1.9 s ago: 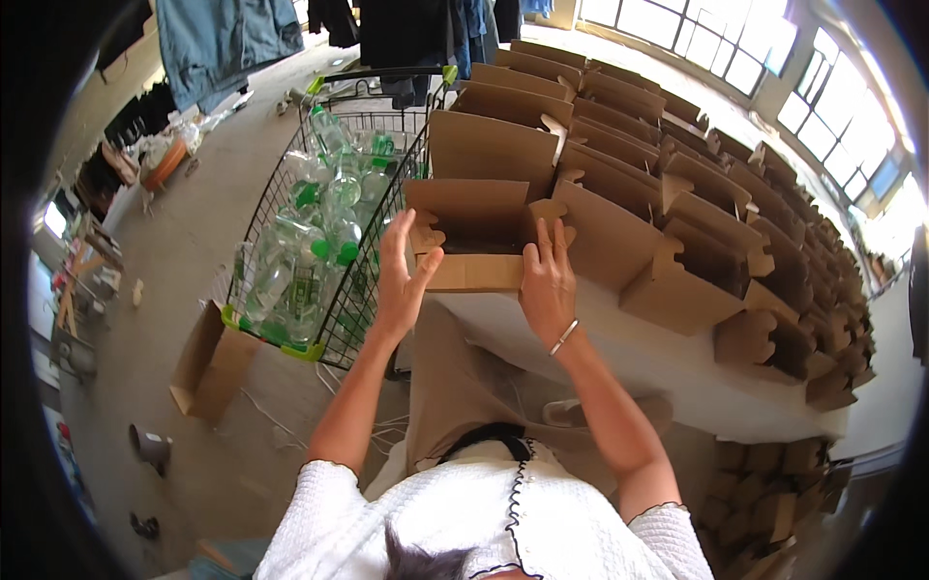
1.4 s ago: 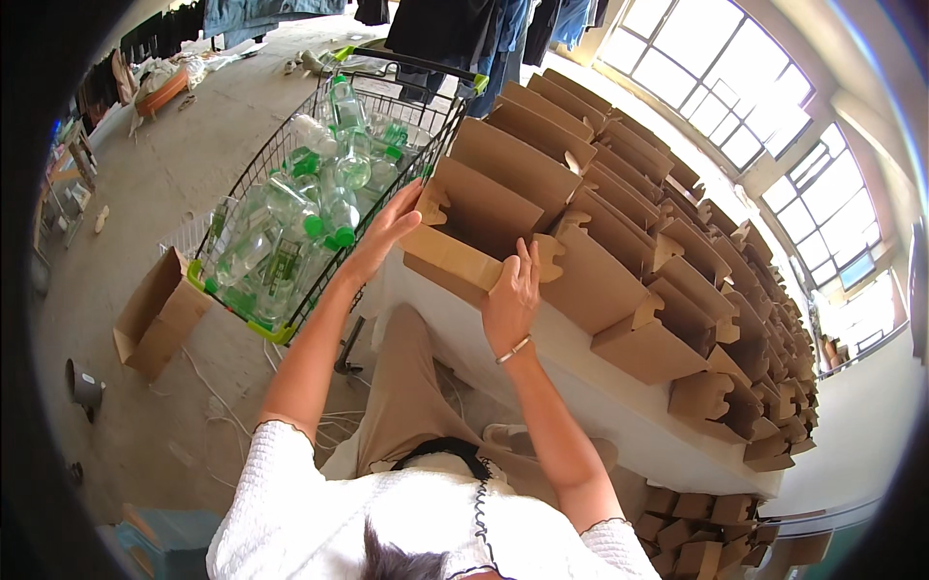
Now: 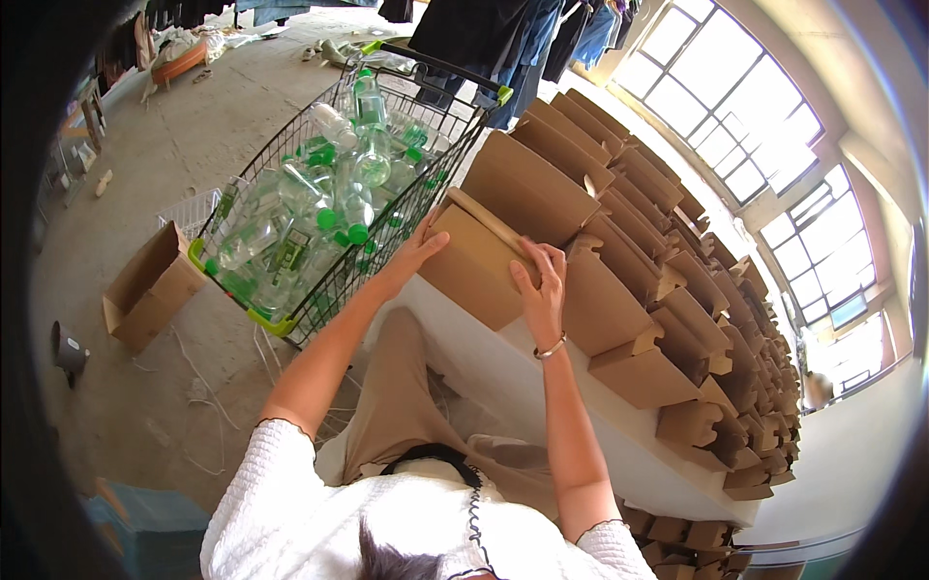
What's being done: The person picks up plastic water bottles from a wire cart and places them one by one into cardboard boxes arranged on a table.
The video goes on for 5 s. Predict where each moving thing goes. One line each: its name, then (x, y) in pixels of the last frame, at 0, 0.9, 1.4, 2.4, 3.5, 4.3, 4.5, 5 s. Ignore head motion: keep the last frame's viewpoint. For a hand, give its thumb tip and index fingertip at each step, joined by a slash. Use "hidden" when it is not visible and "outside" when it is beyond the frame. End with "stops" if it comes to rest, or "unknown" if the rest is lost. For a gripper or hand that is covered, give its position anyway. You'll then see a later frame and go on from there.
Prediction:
small cardboard box: (476, 261) (471, 233) (466, 234) (447, 216) (488, 228) stops
small cardboard box: (700, 432) (700, 432) (700, 432) (700, 432) (714, 444) (730, 448) (745, 445) (759, 425)
open cardboard box: hidden hidden (729, 376) (729, 376) (729, 376) (729, 376) (729, 376) (707, 374)
left hand: (444, 232)/(436, 213) (449, 178)/(458, 161) (434, 176)/(450, 165) (423, 159)/(430, 154) (544, 315)/(534, 262) (538, 322)/(530, 277) (545, 325)/(535, 280) (536, 325)/(526, 282)
right hand: (513, 263)/(536, 234) (498, 263)/(513, 213) (513, 275)/(545, 233) (596, 324)/(650, 283) (709, 458)/(708, 456) (717, 472)/(728, 454) (738, 435)/(742, 433) (729, 343)/(729, 319)

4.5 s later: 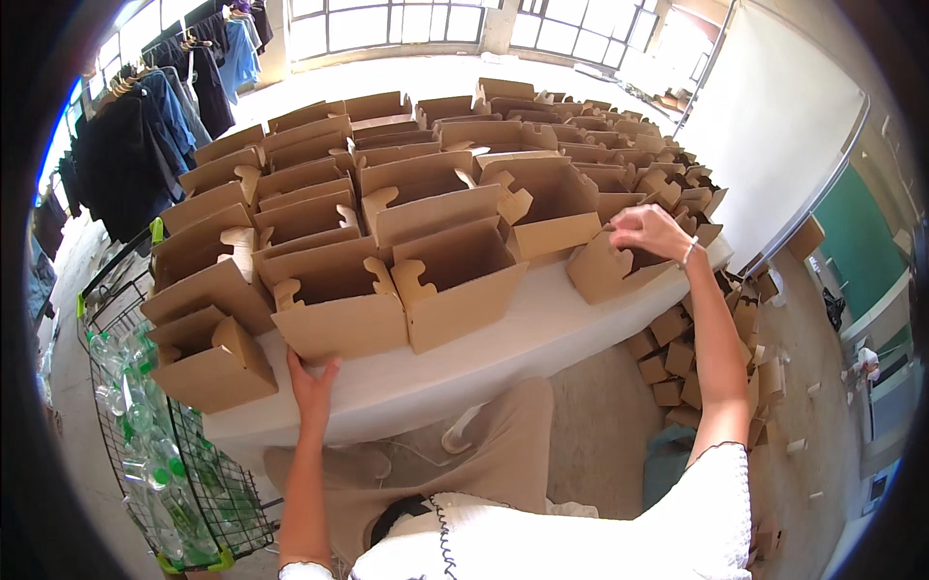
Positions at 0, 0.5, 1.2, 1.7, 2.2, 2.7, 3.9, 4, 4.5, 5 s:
open cardboard box: hidden (391, 137) (391, 137) (391, 137) (391, 137) (391, 137) (392, 141) (392, 143) (433, 142) (434, 141)
open cardboard box: (544, 203) (533, 213) (549, 217) (566, 213) (579, 200) stops
open cardboard box: (493, 141) (489, 139) (505, 158) (512, 167) (499, 168) hidden hidden hidden hidden hidden
left hand: (336, 360)/(297, 336) (332, 366)/(294, 345) (326, 372)/(290, 350) (332, 376)/(291, 354) (340, 388)/(297, 365) (337, 388)/(295, 377) (352, 387)/(313, 380) (352, 385)/(314, 376) (350, 386)/(310, 375) (353, 383)/(316, 366)
right hand: (614, 242)/(619, 231) (525, 167)/(502, 149) (552, 175)/(548, 171) (565, 161)/(542, 149) (462, 117)/(448, 105) (465, 127)/(467, 130) (394, 138)/(383, 136) (392, 141)/(384, 144) (450, 141)/(438, 138) (369, 133)/(364, 120)

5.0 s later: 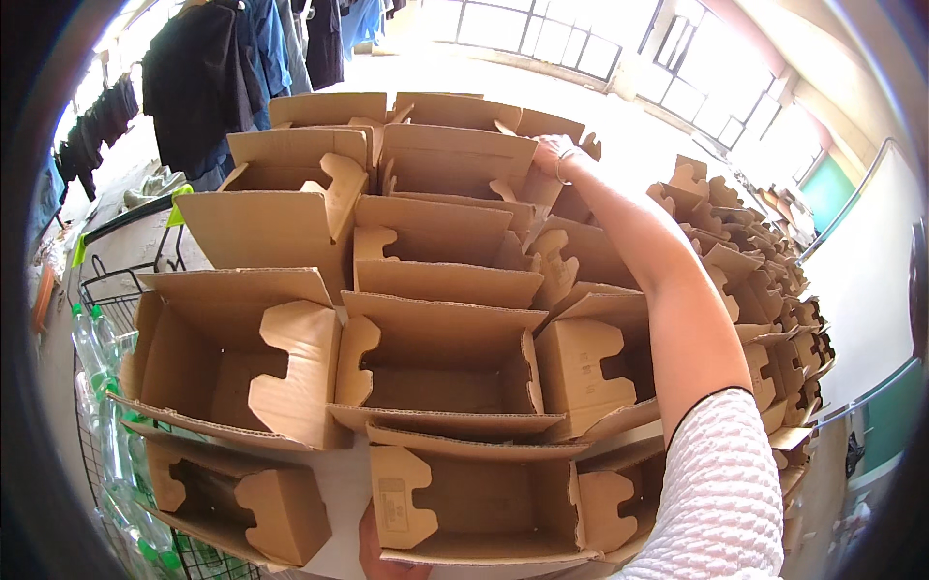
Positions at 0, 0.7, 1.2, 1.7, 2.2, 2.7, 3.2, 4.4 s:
open cardboard box: (476, 500) (476, 500) (476, 500) (476, 500) (476, 500) (476, 500) (476, 500) (495, 498)
open cardboard box: (440, 254) (440, 254) (440, 254) (440, 254) (440, 254) (440, 254) (440, 254) (426, 241)
open cardboard box: (624, 500) (624, 500) (624, 500) (624, 500) (624, 500) (624, 500) (642, 501) (643, 504)
large cardboard box: (602, 362) (602, 362) (602, 362) (602, 362) (602, 362) (669, 338) (731, 409) hidden
open cardboard box: (555, 145) (591, 152) (579, 160) (573, 151) (601, 163) (601, 163) (601, 163) hidden
left hand: (439, 539)/(389, 502) (436, 543)/(395, 499) (434, 544)/(397, 501) (433, 540)/(385, 497) (432, 519)/(384, 479) (426, 509)/(386, 471) (420, 504)/(379, 467) (454, 529)/(401, 484)
right hand: (527, 164)/(524, 143) (603, 142)/(596, 138) (591, 155)/(575, 146) (611, 165)/(588, 151) (650, 302)/(615, 252) (687, 291)/(670, 275) (641, 513)/(650, 467) (466, 215)/(459, 158)

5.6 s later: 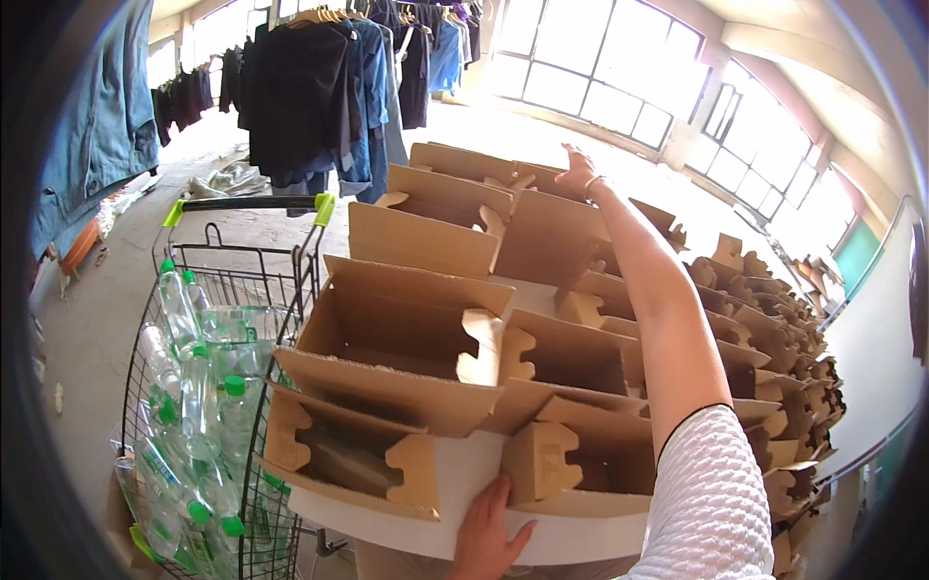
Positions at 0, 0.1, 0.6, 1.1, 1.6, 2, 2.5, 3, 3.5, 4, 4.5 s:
large cardboard box: (399, 345) (399, 345) (399, 345) (399, 345) (399, 345) (399, 345) (399, 345) (399, 345) (399, 345) (399, 345) (430, 345)
open cardboard box: (436, 225) (436, 225) (436, 225) (436, 225) (436, 225) (436, 225) (452, 216) (499, 241) (498, 231) (482, 226) (482, 226)
open cardboard box: (552, 239) (552, 239) (552, 228) (571, 236) (580, 246) (584, 247) hidden hidden hidden hidden hidden
open cardboard box: (549, 180) (549, 180) (544, 176) (568, 193) (571, 200) (574, 199) hidden hidden hidden hidden hidden
left hand: (532, 526)/(504, 483) (530, 525)/(500, 483) (528, 527)/(499, 484) (529, 524)/(502, 482) (528, 528)/(509, 486) (524, 522)/(509, 485) (540, 515)/(515, 474) (539, 514)/(509, 474) (539, 518)/(510, 476) (534, 504)/(508, 464) (520, 496)/(497, 456)
right hand: (559, 175)/(561, 135) (542, 185)/(543, 141) (559, 175)/(556, 170) (592, 193)/(583, 186) (596, 196)/(592, 186) (596, 196)/(584, 181) (487, 201)/(487, 158) (536, 226)/(537, 204) (533, 213)/(528, 194) (392, 387)/(394, 320) (426, 391)/(412, 362)

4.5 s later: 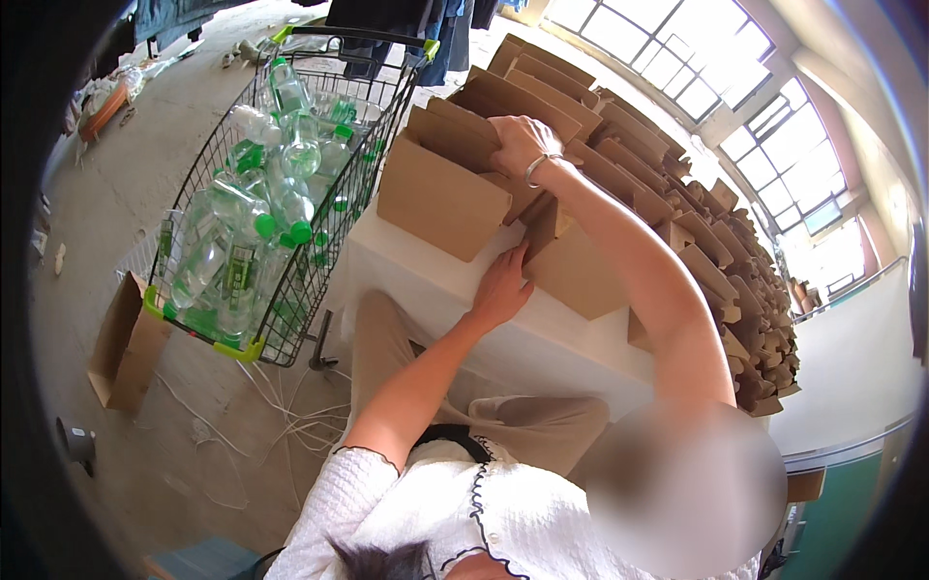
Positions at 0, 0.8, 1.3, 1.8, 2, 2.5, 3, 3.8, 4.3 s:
small cardboard box: (443, 188) (433, 191) (441, 192) (441, 200) (441, 200) (441, 200) (441, 200) (449, 210) (447, 207)
open cardboard box: (584, 261) (584, 261) (584, 261) (608, 260) (614, 279) stops
open cardboard box: (589, 188) (589, 188) (589, 188) (589, 188) (598, 200) (600, 204) (620, 213) stops
left hand: (529, 282)/(521, 241) (515, 290)/(506, 259) (506, 286)/(499, 253) (528, 292)/(533, 252) (529, 259)/(519, 218) (536, 227)/(539, 193) (543, 249)/(557, 225) (427, 230)/(379, 200) (439, 252)/(375, 190)
right hand: (498, 156)/(494, 137) (463, 246)/(453, 233) (456, 227)/(464, 209) (628, 283)/(632, 267) (653, 284)/(649, 281) (645, 314)/(639, 306) (640, 301)/(649, 271) (524, 169)/(531, 150) (544, 184)/(552, 156)

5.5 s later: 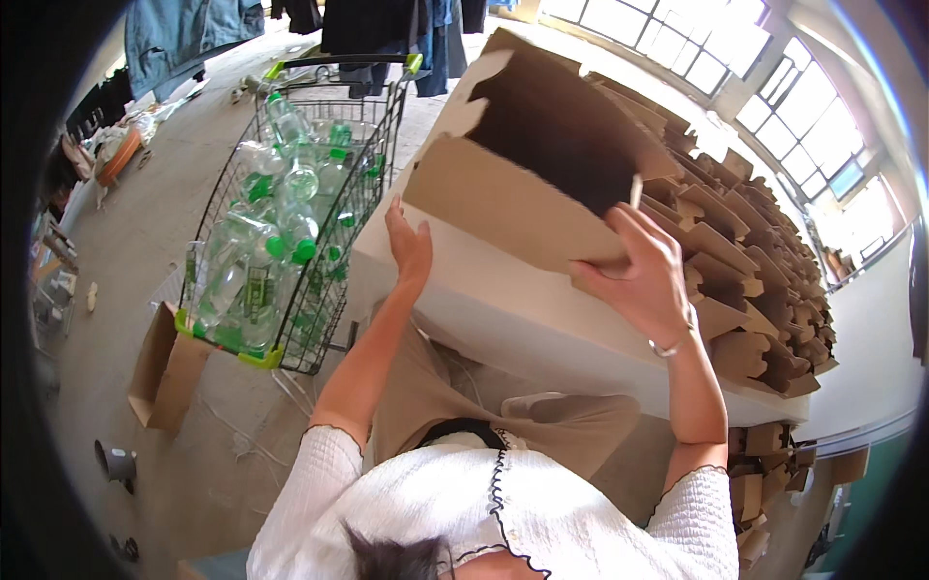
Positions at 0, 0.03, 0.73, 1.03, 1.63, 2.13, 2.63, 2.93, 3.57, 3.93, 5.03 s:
large cardboard box: (534, 159) (518, 167) (500, 213) (495, 213) (498, 210) (499, 211) (486, 220) stops
clear water bottle with green cap: hidden hidden hidden hidden (293, 184) (293, 184) (293, 184) (297, 183) (302, 183) (263, 165) (421, 140)
left hand: (423, 221)/(394, 194) (411, 223)/(386, 198) (460, 206)/(457, 214) (462, 203)/(443, 163) (469, 213)/(420, 176) (469, 209)/(425, 181) (323, 199)/(283, 170) (329, 151)/(294, 159) (316, 167)/(305, 174) (274, 174)/(274, 172) (428, 142)/(426, 118)
right hand: (586, 263)/(608, 236) (572, 262)/(590, 232) (516, 263)/(503, 236) (481, 290)/(511, 233) (499, 264)/(570, 225) (509, 263)/(572, 224) (512, 267)/(569, 226) (514, 271)/(572, 227) (514, 272)/(572, 227) (509, 272)/(568, 226) (500, 273)/(564, 229)

